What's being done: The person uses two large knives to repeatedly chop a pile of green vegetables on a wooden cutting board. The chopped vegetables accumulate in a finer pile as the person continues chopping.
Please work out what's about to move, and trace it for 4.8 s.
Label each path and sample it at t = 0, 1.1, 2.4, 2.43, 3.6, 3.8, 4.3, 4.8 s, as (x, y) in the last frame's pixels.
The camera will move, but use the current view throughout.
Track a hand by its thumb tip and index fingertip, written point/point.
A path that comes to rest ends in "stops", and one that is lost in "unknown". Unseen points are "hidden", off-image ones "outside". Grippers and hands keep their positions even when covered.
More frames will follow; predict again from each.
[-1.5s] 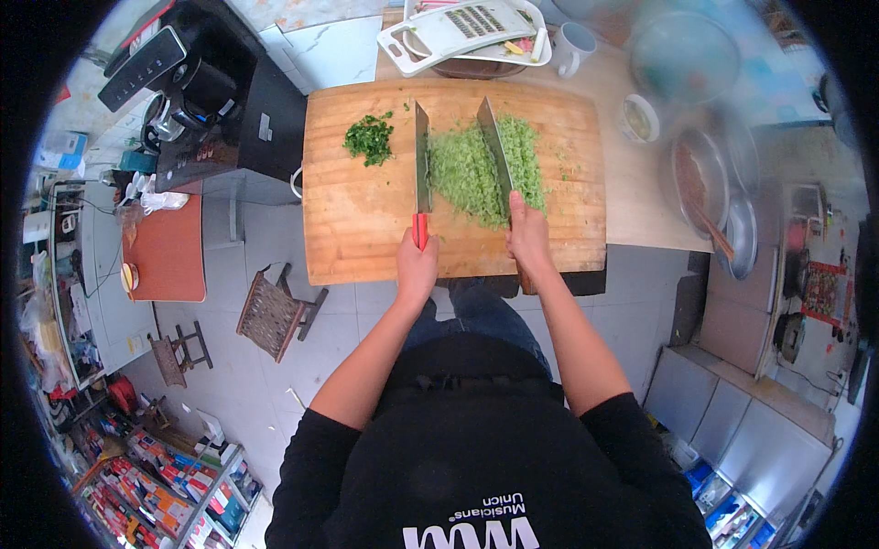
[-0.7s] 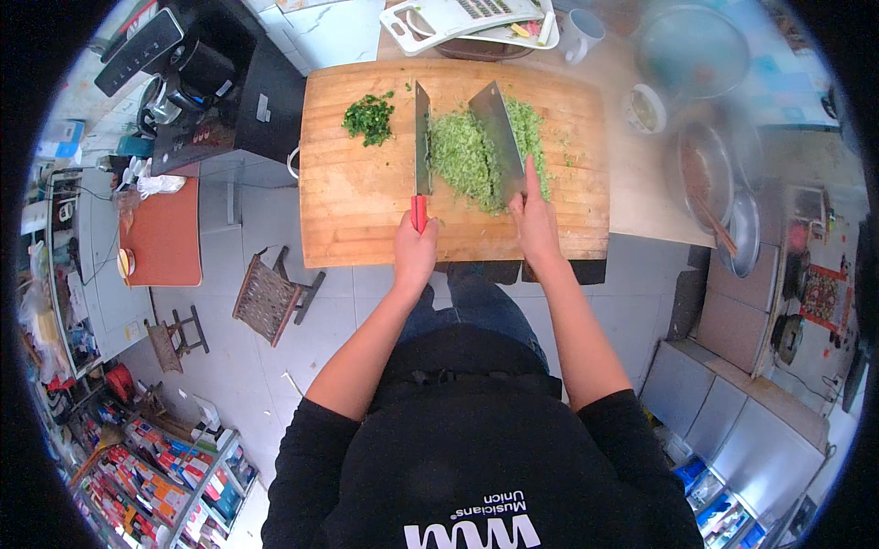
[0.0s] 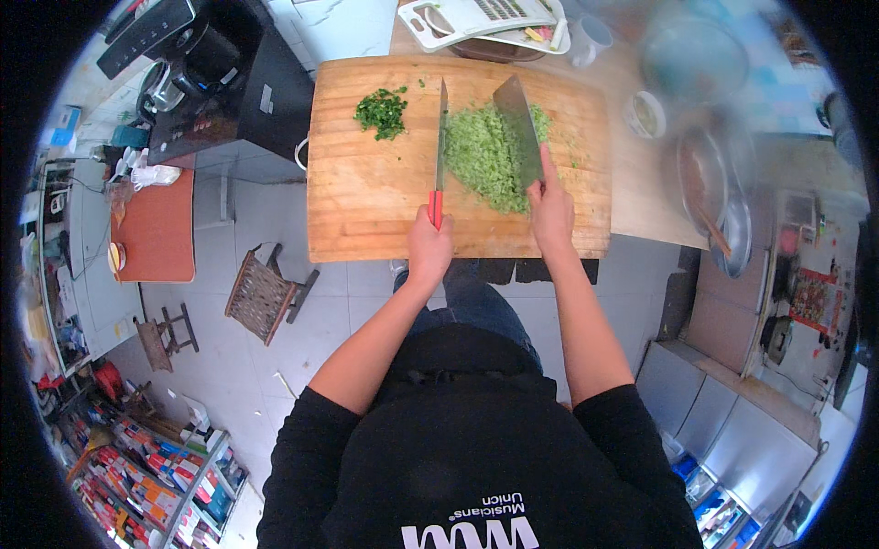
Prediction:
red-handled cleaver: (441, 148) (436, 147) (418, 155) stops
wooden-handled cleaver: (523, 145) (561, 154) (500, 166) (496, 164) (523, 143) (524, 148) (541, 152) (507, 143)
left hand: (446, 215)/(440, 220) (443, 217)/(436, 219) (424, 221)/(419, 227) stops
right hand: (535, 188)/(548, 146) (567, 201)/(582, 163) (515, 200)/(499, 226) (514, 203)/(498, 228) (534, 176)/(522, 200) (541, 176)/(529, 201) (555, 180)/(540, 204) (522, 174)/(511, 202)

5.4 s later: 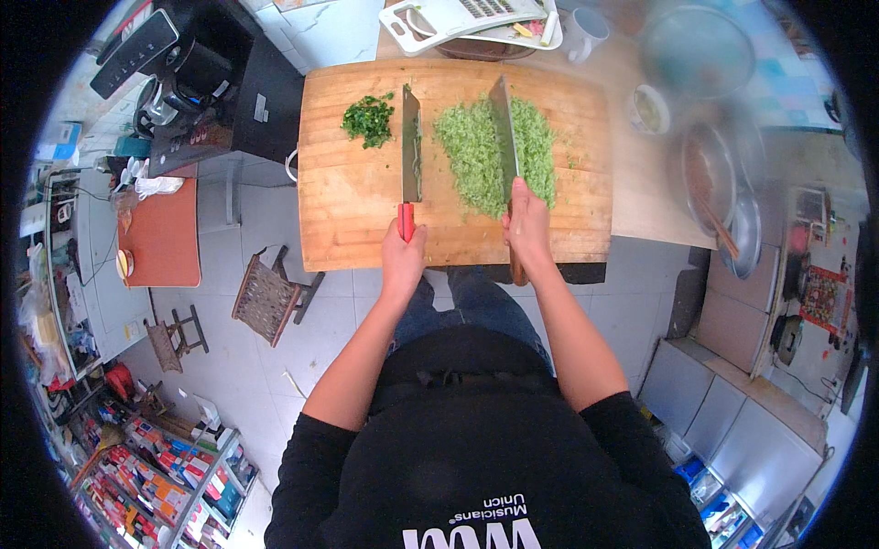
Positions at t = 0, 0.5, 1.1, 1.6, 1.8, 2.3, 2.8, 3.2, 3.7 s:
wooden-handled cleaver: (507, 150) (519, 155) (545, 156) (550, 161) (547, 157) (513, 156) (529, 155) (542, 159) (532, 176)
right hand: (519, 181)/(509, 205) (532, 186)/(515, 205) (554, 186)/(538, 210) (561, 190)/(544, 217) (554, 194)/(536, 221) (530, 190)/(516, 211) (544, 186)/(529, 212) (552, 191)/(537, 218) (562, 219)/(555, 249)

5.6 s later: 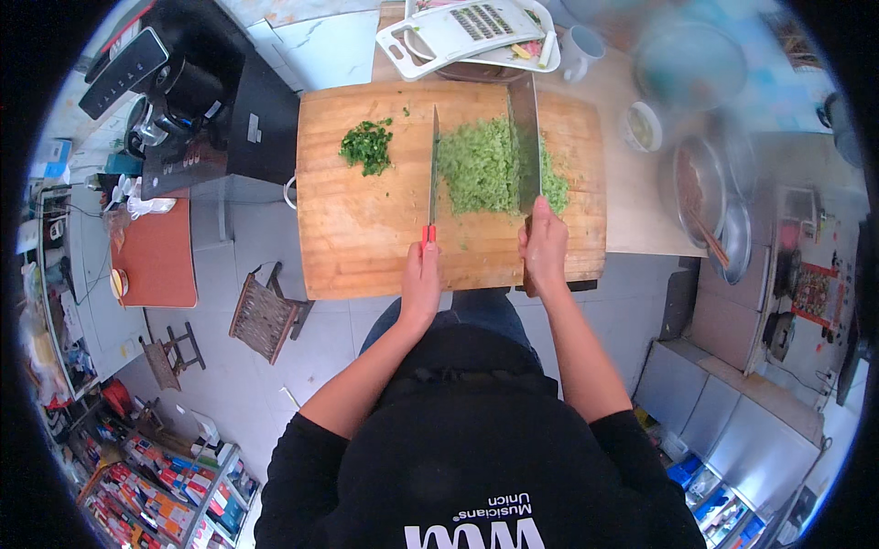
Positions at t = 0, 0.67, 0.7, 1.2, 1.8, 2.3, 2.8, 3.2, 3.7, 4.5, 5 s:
wooden-handled cleaver: (527, 156) (493, 159) (493, 164) (505, 160) (524, 166) (534, 171) (543, 178) (548, 186) (585, 196) (518, 169) (521, 171)
left hand: (431, 241)/(436, 250) (468, 244)/(463, 258) (468, 245)/(461, 258) (465, 250)/(459, 263) (467, 251)/(460, 260) (467, 253)/(459, 259) (466, 252)/(458, 259) (466, 254)/(457, 261) (457, 258)/(448, 262) (447, 260)/(439, 266) (446, 259)/(440, 266)
right hand: (536, 196)/(521, 227) (507, 195)/(497, 223) (509, 194)/(498, 224) (521, 194)/(514, 223) (541, 197)/(529, 227) (548, 204)/(532, 229) (557, 211)/(541, 238) (562, 217)/(544, 242) (587, 230)/(568, 253) (539, 204)/(521, 235) (538, 200)/(530, 229)

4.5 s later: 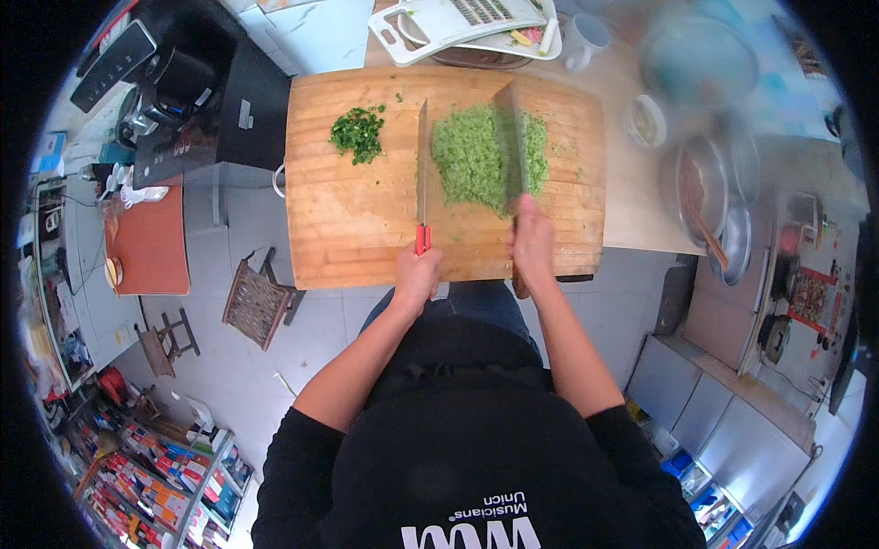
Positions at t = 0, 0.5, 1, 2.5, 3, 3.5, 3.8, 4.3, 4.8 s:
red-handled cleaver: (422, 174) (422, 174) (420, 174) (416, 174) (417, 171) (418, 171) (417, 172) (417, 173) (397, 177)
wooden-handled cleaver: (514, 159) (517, 161) (526, 167) (461, 164) (484, 157) (507, 161) (523, 165) (537, 164) (537, 110)
left hand: (438, 251)/(430, 257) (437, 250)/(431, 257) (439, 249)/(431, 255) (439, 247)/(430, 255) (440, 247)/(430, 254) (441, 246)/(430, 254) (441, 249)/(431, 257) (441, 243)/(433, 251) (419, 232)/(418, 249)
right hand: (535, 197)/(516, 227) (534, 192)/(525, 221) (544, 200)/(533, 226) (481, 200)/(479, 226) (508, 192)/(500, 220) (529, 194)/(520, 226) (536, 203)/(529, 234) (561, 202)/(545, 220) (572, 138)/(568, 125)

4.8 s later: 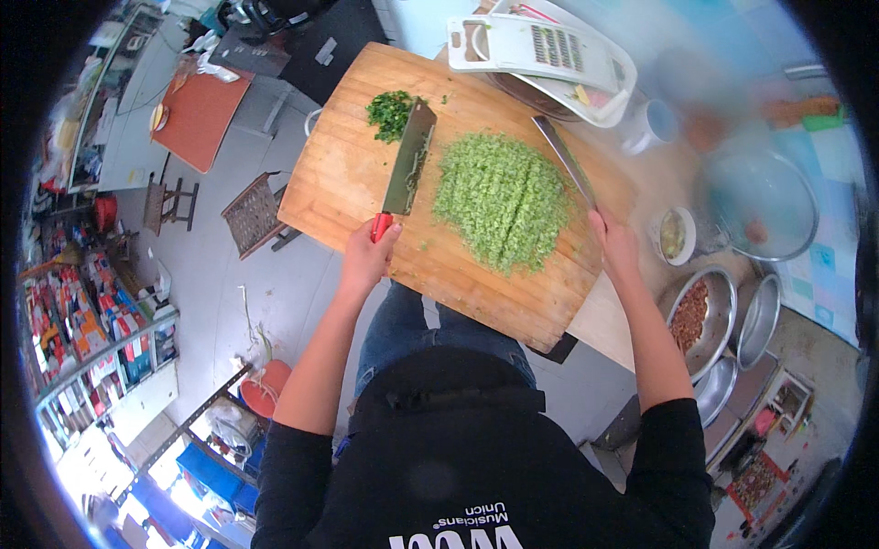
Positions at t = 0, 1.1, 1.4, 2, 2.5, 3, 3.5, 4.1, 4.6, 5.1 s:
red-handled cleaver: (407, 167) (412, 165) (413, 167) (419, 175) (428, 181) stops
wooden-handled cleaver: (571, 173) (522, 209) (531, 167) (478, 209) (453, 189) (477, 199) (485, 204) (495, 208) (526, 214) (518, 218)
left hand: (398, 225)/(390, 239) (402, 221)/(394, 232) (400, 221)/(392, 231) (396, 232)/(388, 234) (401, 241)/(398, 239) (404, 242)/(402, 239) (402, 241)/(403, 238) stops
right hand: (590, 214)/(595, 202) (556, 257)/(556, 240) (562, 211)/(565, 193) (486, 262)/(463, 288) (452, 228)/(437, 252) (475, 234)/(456, 257) (488, 238)/(466, 265) (500, 241)/(478, 261) (514, 253)/(488, 272) (507, 252)/(513, 255)

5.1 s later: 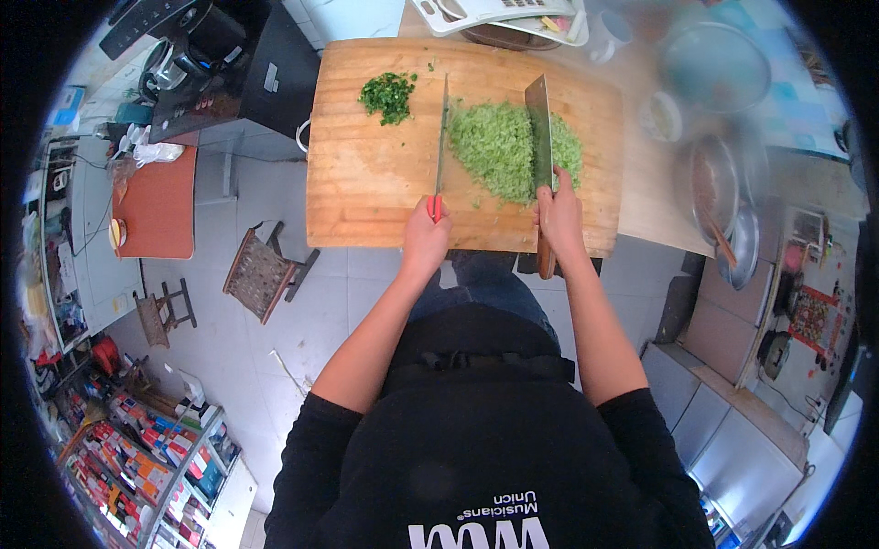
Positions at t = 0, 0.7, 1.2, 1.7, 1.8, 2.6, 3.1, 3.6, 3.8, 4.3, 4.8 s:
wooden-handled cleaver: (541, 148) (518, 133) (535, 133) (544, 143) (553, 141) (571, 145) (579, 145) (603, 149) (608, 161) (560, 137) (538, 143)
right hand: (547, 181)/(549, 183) (524, 175)/(532, 179) (545, 172)/(552, 177) (555, 175)/(561, 181) (558, 176)/(564, 182) (574, 179)/(577, 187) (583, 177)/(587, 187) (604, 182)/(606, 190) (611, 186)/(615, 192) (569, 162)/(574, 170) (550, 173)/(555, 181)

